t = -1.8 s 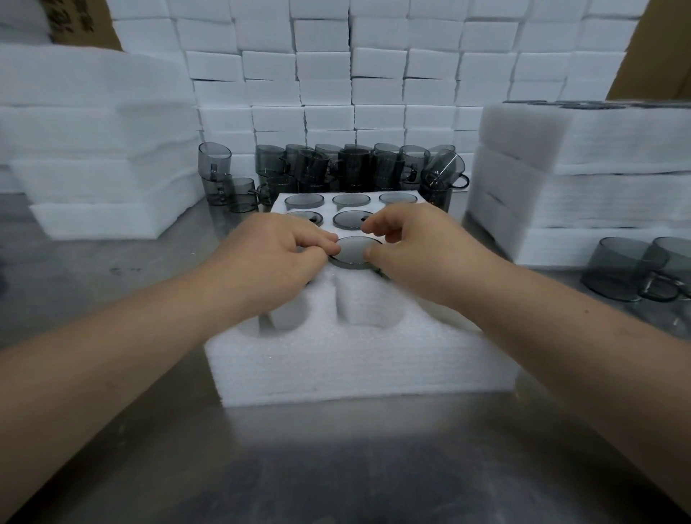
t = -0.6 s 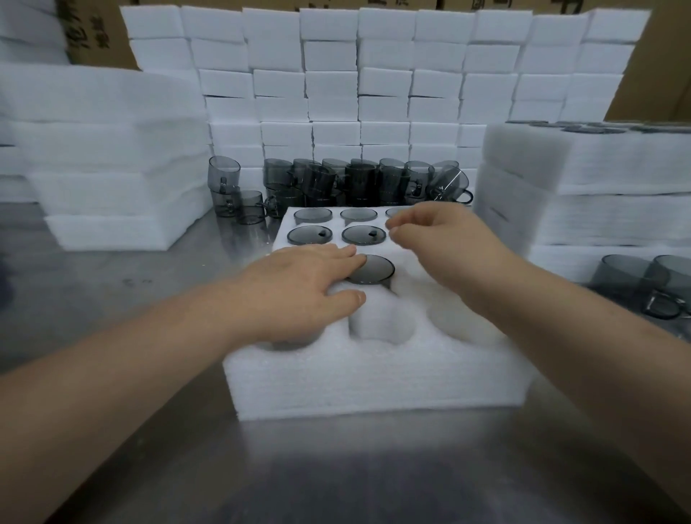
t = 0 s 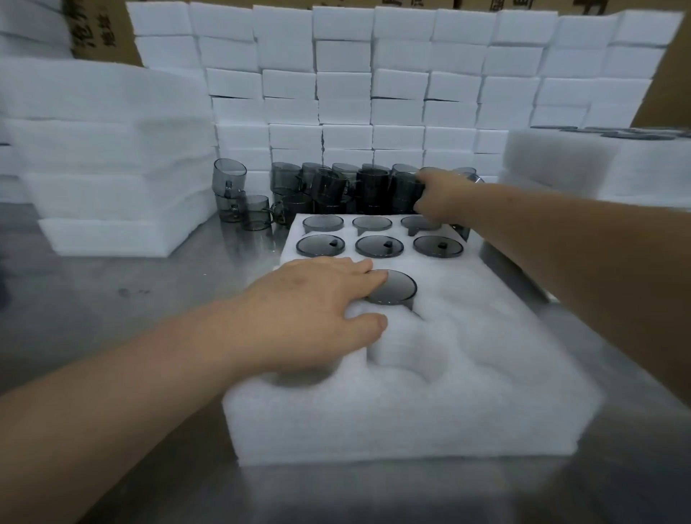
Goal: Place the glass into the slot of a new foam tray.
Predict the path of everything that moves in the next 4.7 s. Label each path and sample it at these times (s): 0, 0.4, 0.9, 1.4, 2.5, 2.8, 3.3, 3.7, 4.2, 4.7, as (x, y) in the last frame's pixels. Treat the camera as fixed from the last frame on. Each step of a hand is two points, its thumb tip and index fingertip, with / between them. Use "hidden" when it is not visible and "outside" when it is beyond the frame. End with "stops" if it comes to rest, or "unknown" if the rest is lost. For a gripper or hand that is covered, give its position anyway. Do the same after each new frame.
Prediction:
smoky glass mug: (416, 185) (405, 183) (410, 170) (385, 196) (366, 226) (368, 225) (366, 222) (369, 226) (387, 215) (387, 224)
left hand: (388, 315)/(399, 263) (388, 317)/(405, 257) (390, 317)/(399, 261) (396, 252)/(354, 201) (376, 223)/(368, 228) (363, 224)/(375, 224) (358, 218)/(392, 240) (355, 223)/(390, 247) (368, 235)/(362, 201) (369, 249)/(368, 189)
right hand: (422, 200)/(411, 197) (416, 186)/(415, 193) (428, 165)/(421, 169) (412, 179)/(388, 177) (410, 214)/(393, 176) (408, 203)/(381, 204) (378, 236)/(366, 204) (372, 231)/(369, 208) (383, 219)/(401, 172) (363, 247)/(402, 180)

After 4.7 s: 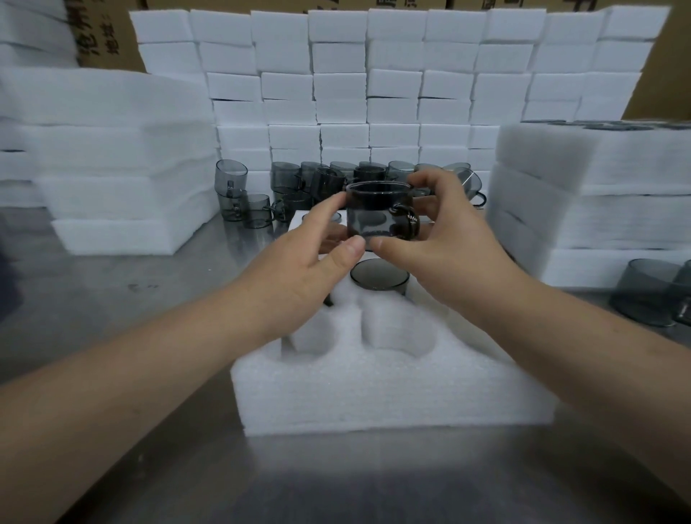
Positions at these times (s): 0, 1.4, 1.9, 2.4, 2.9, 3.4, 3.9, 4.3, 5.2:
smoky glass mug: (378, 214) (374, 202) (350, 212) (351, 234) (353, 227) (351, 233) (347, 210) (367, 217) (346, 240)
left hand: (362, 237)/(361, 183) (374, 246)/(353, 150) (373, 251)/(352, 172) (311, 205)/(354, 238) (308, 198)/(366, 233) (310, 213)/(344, 241) (304, 193)/(359, 238) (330, 205)/(345, 163) (365, 248)/(325, 155)
right hand: (356, 236)/(392, 174) (348, 266)/(365, 171) (373, 246)/(350, 163) (369, 216)/(360, 183) (381, 215)/(359, 178) (363, 215)/(344, 203) (377, 210)/(368, 171) (398, 186)/(355, 199) (396, 188)/(343, 208)

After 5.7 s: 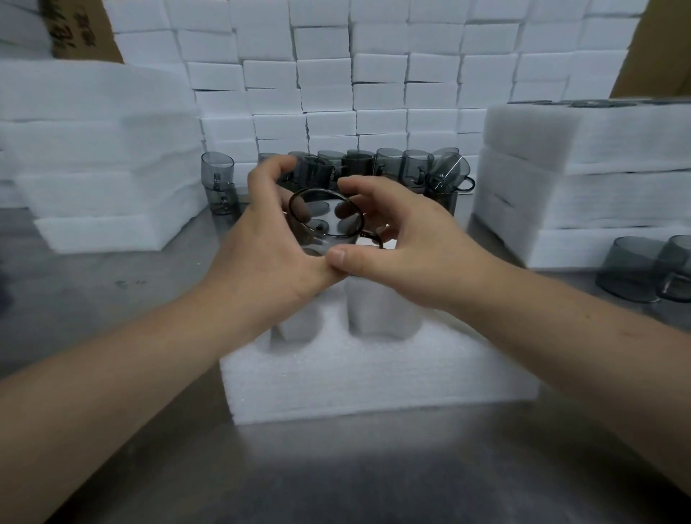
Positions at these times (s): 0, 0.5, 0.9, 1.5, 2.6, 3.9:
smoky glass mug: (326, 221) (343, 212) (418, 196) (431, 230) (439, 247) (431, 261)
left hand: (358, 259)/(301, 155) (385, 279)/(313, 136) (378, 283)/(368, 227) (373, 282)/(367, 241) (378, 282)/(369, 241) (371, 282)/(369, 242)
right hand: (314, 253)/(322, 176) (332, 217)/(336, 161) (406, 174)/(431, 190) (397, 212)/(434, 228) (412, 236)/(424, 220) (377, 232)/(368, 202)

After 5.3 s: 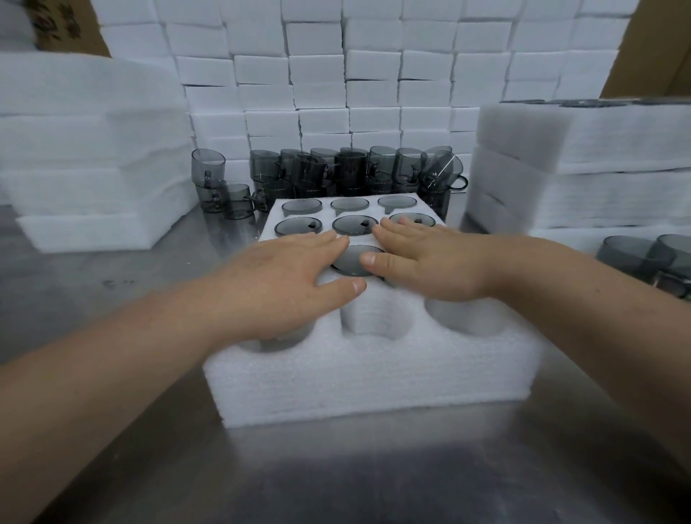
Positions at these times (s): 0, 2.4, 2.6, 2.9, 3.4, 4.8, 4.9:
smoky glass mug: (443, 173) (350, 196) (345, 217) (343, 220) (332, 209) (372, 204) (367, 204)
right hand: (358, 258)/(367, 225) (329, 231)/(346, 141) (325, 252)/(336, 153) (324, 255)/(338, 152) (358, 231)/(363, 133) (347, 202)/(396, 124) (344, 208)/(394, 121)

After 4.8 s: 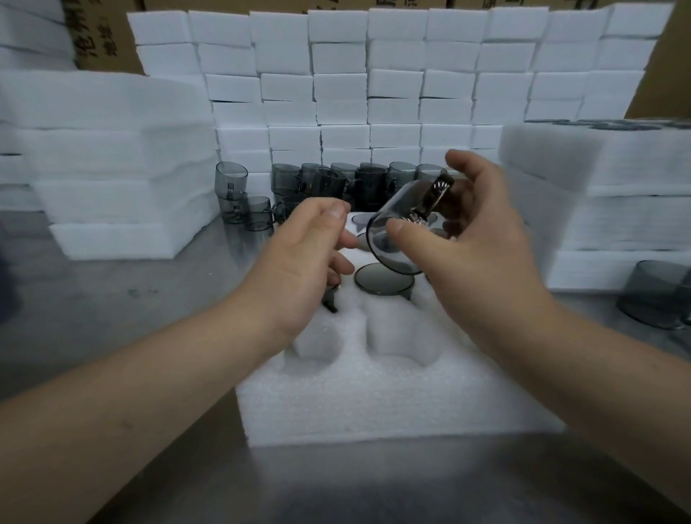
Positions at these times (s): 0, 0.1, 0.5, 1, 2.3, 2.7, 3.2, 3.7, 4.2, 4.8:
smoky glass mug: (405, 225) (399, 225) (400, 233) (384, 249) (363, 218) (363, 209) (376, 201) (382, 203) (380, 206) (389, 231)
left hand: (339, 206)/(363, 211) (344, 207)/(368, 210) (397, 241)/(387, 198) (402, 262)/(392, 209) (328, 181)/(387, 209) (328, 190)/(377, 202) (338, 193)/(376, 198) (353, 200)/(363, 173) (368, 199)/(380, 179) (340, 209)/(368, 189)
right hand: (378, 223)/(429, 145) (376, 228)/(427, 143) (357, 253)/(390, 151) (355, 276)/(356, 175) (351, 260)/(377, 171) (350, 251)/(377, 168) (362, 247)/(400, 158) (368, 243)/(393, 153) (372, 249)/(383, 150) (365, 239)/(393, 166)

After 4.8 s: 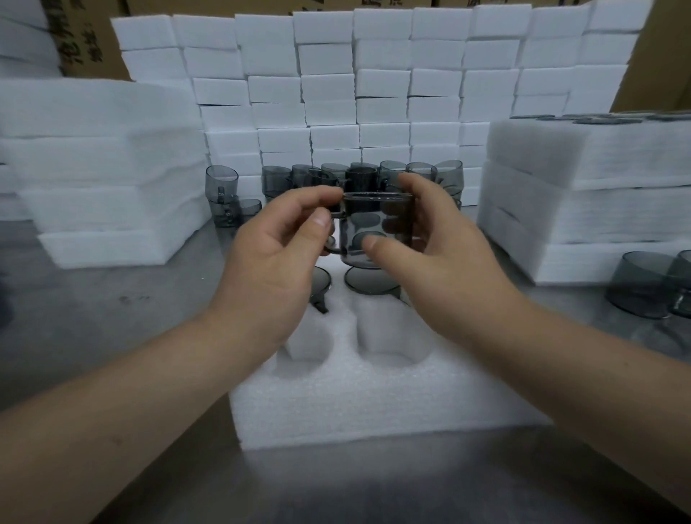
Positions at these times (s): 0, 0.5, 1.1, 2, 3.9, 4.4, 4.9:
smoky glass mug: (376, 230) (375, 248) (369, 293) (389, 321) hidden (387, 335) (392, 338)
left hand: (326, 210)/(353, 189) (327, 214)/(358, 203) (345, 232)/(360, 226) (343, 244)/(360, 249) (394, 273)/(404, 269) (387, 273)/(408, 260) (413, 332)/(418, 263)
right hand: (352, 239)/(379, 166) (367, 216)/(373, 173) (329, 276)/(321, 228) (352, 319)/(327, 288) unknown

